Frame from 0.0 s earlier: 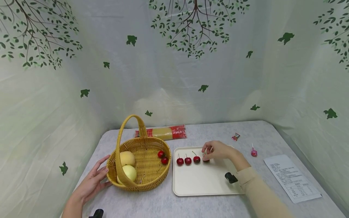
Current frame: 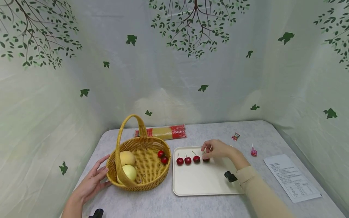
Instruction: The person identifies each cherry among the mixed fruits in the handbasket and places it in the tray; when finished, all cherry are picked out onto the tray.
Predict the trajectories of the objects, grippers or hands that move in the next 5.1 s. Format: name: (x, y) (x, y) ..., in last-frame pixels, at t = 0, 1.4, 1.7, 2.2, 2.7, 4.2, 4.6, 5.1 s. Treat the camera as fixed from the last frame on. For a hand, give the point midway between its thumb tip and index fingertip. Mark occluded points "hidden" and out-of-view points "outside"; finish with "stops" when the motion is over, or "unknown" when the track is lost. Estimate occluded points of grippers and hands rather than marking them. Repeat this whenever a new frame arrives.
red cherry: (161, 154) (161, 154) (161, 154) (153, 157) (145, 159) (164, 147) (180, 144) (202, 145)
right hand: (197, 154) (144, 155) (143, 157) (142, 162) (140, 161) (158, 148) (174, 145) (196, 146)

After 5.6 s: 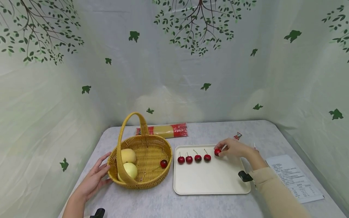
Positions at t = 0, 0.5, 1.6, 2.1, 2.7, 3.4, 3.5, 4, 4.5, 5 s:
red cherry: (164, 164) (164, 164) (164, 164) (164, 164) (164, 164) (164, 164) (164, 164) (157, 162) (150, 161) (159, 156)
right hand: (211, 153) (212, 157) (199, 146) (170, 146) (149, 150) (145, 162) (145, 164) (144, 166) (145, 162) (146, 159)

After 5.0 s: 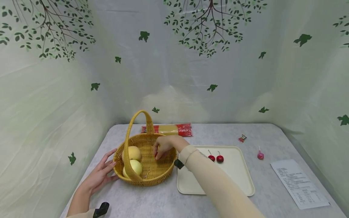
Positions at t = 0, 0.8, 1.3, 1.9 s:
red cherry: (164, 154) (180, 147) (212, 144) (230, 154)
right hand: (151, 157) (174, 148) (205, 147) (222, 156)

